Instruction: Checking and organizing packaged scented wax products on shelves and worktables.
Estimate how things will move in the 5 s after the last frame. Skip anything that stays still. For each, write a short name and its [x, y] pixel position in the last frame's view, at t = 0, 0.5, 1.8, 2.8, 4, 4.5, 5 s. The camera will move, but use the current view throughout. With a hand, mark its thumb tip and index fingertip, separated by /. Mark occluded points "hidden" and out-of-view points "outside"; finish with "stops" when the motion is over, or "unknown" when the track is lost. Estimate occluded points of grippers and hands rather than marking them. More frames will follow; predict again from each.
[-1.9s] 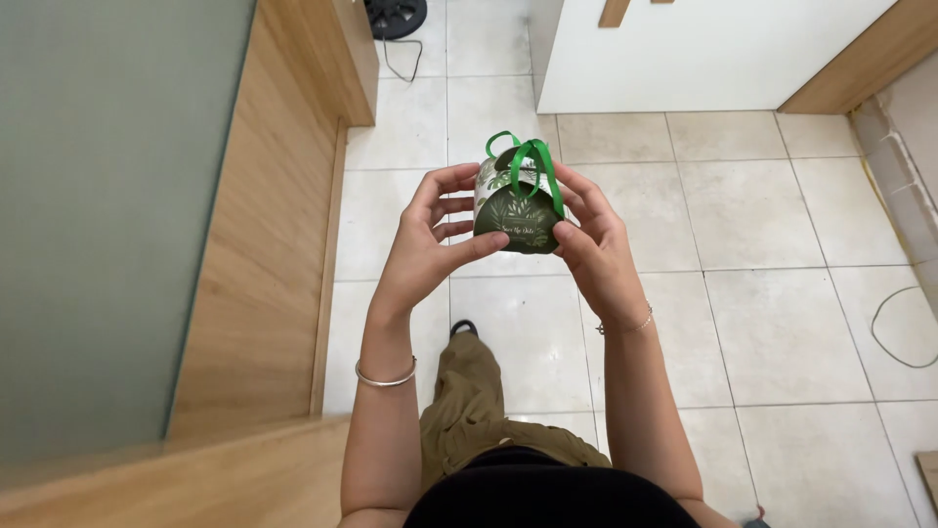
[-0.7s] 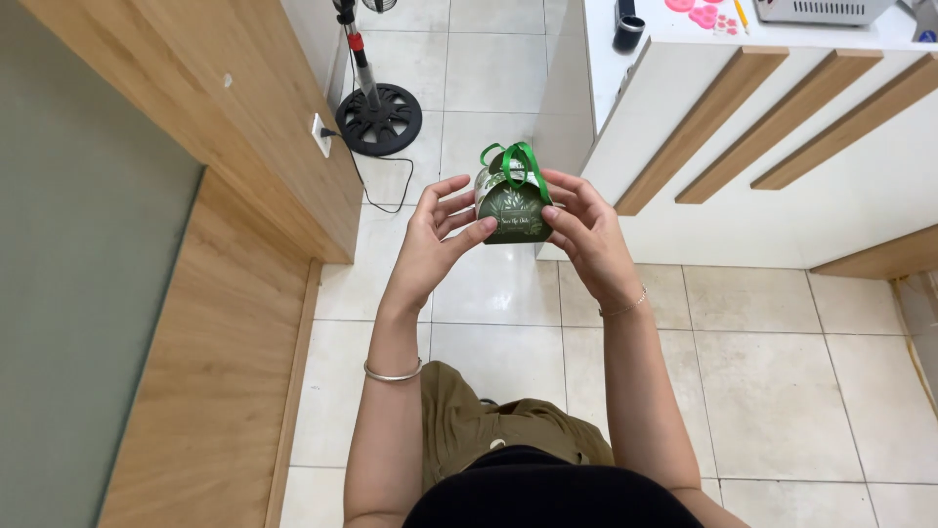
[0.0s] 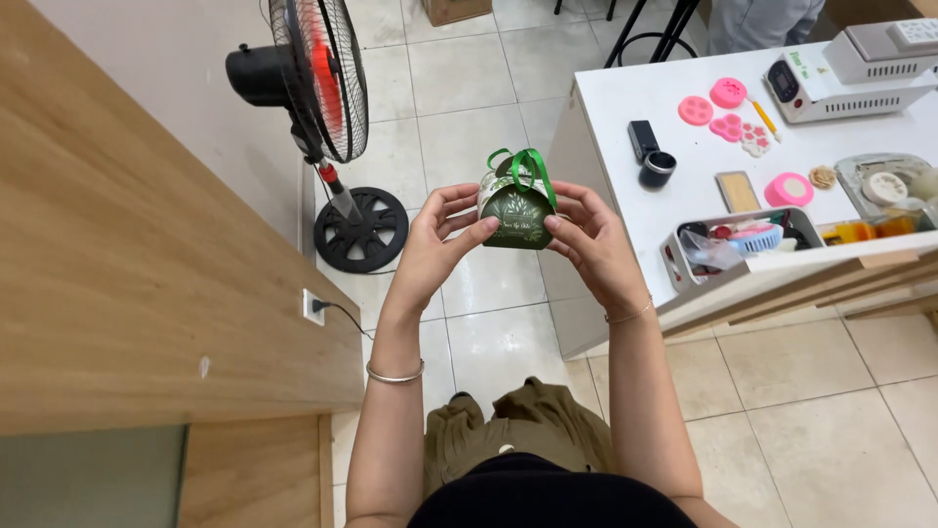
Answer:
green leaf-print gift box with ribbon: [516, 208] [502, 18] outside outside outside outside outside
left hand: [493, 224]/[478, 190] [481, 28]/[465, 13] outside outside outside outside outside
right hand: [549, 218]/[547, 185] [528, 17]/[526, 5] outside outside outside outside outside

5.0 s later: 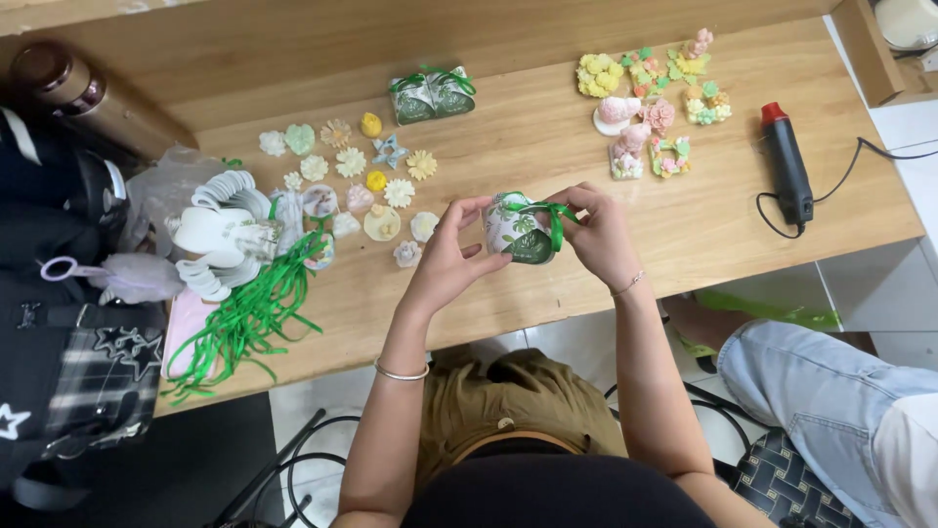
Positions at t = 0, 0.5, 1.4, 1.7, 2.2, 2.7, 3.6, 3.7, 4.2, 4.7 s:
green leaf-print gift box with ribbon: [520, 230] [538, 125] [494, 103] [485, 95] [479, 74] [479, 74] hidden hidden hidden hidden
left hand: [510, 258]/[489, 203] [457, 222]/[445, 203] [471, 238]/[457, 227] [474, 242]/[459, 230] [461, 243]/[446, 232] [408, 303]/[382, 291] outside outside outside outside
right hand: [546, 217]/[544, 209] [562, 124]/[555, 117] [486, 67]/[486, 55] [482, 63]/[484, 56] [498, 136]/[495, 116] [433, 201]/[420, 192] outside outside outside outside

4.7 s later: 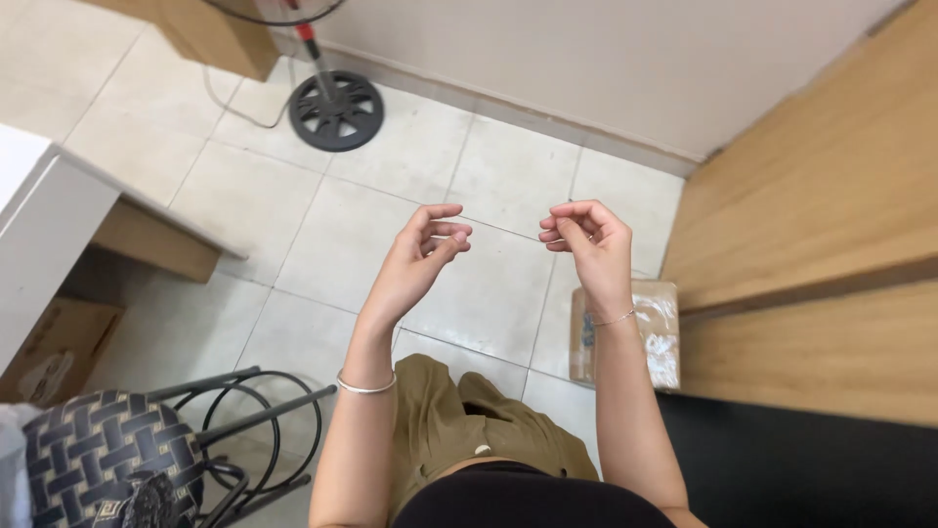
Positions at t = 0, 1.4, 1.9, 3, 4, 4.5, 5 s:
left hand: [456, 242]/[460, 211] outside outside outside outside outside outside
right hand: [564, 217]/[555, 214] outside outside outside outside outside outside

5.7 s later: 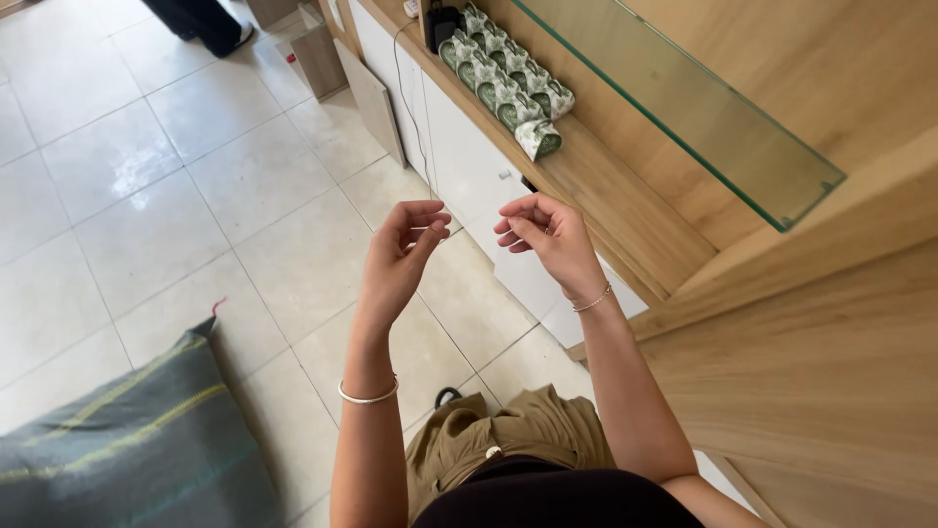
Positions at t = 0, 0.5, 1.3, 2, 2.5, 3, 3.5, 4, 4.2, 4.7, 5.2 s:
green leaf-print gift box with ribbon: hidden hidden outside outside outside outside [427, 39] [347, 265] [395, 358] outside outside
left hand: [438, 224]/[439, 207] [408, 66]/[408, 51] outside outside outside outside [413, 41]/[476, 31] [327, 234]/[395, 280] [385, 333]/[442, 369] outside outside
right hand: [514, 219]/[504, 215] [475, 76]/[468, 72] outside outside outside outside [429, 47]/[428, 50] [331, 295]/[346, 297] [350, 359]/[392, 395] outside outside

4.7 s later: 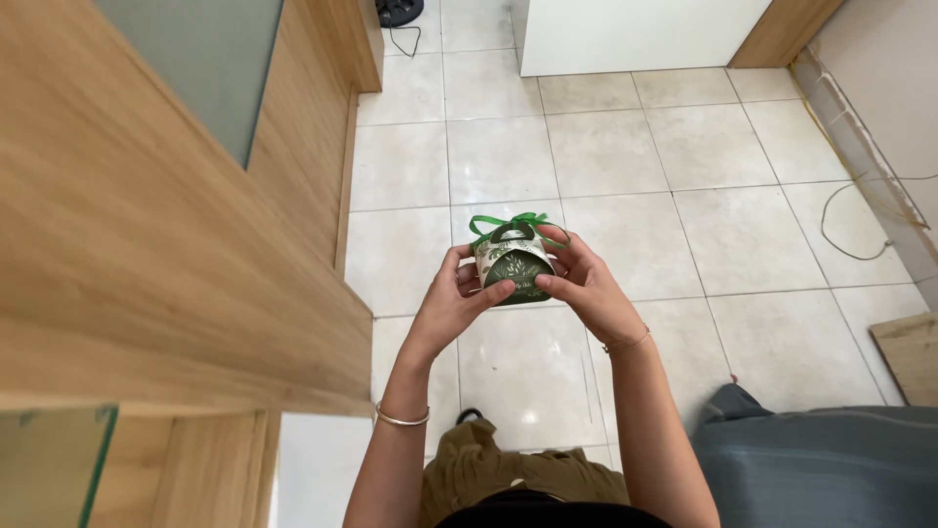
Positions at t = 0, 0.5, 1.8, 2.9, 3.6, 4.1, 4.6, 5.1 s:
green leaf-print gift box with ribbon: [513, 265] [509, 102] outside outside outside outside outside outside
left hand: [509, 283]/[486, 249] [497, 112]/[471, 91] outside outside outside outside outside outside
right hand: [534, 281]/[535, 230] [529, 97]/[530, 75] outside outside outside outside outside outside

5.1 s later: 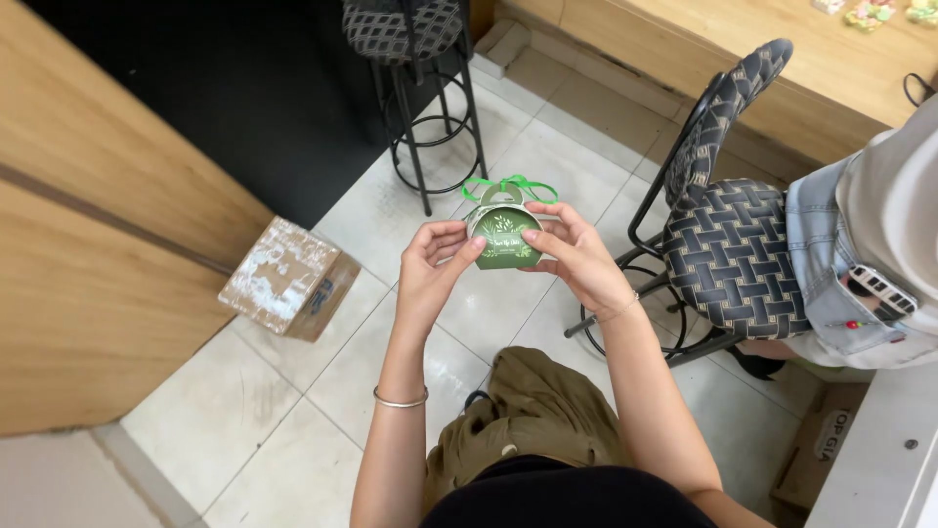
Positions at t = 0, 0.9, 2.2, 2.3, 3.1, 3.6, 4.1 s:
green leaf-print gift box with ribbon: [504, 233] outside outside outside outside outside outside
left hand: [480, 243]/[464, 227] outside outside outside outside outside outside
right hand: [531, 233]/[526, 210] outside outside outside outside outside outside

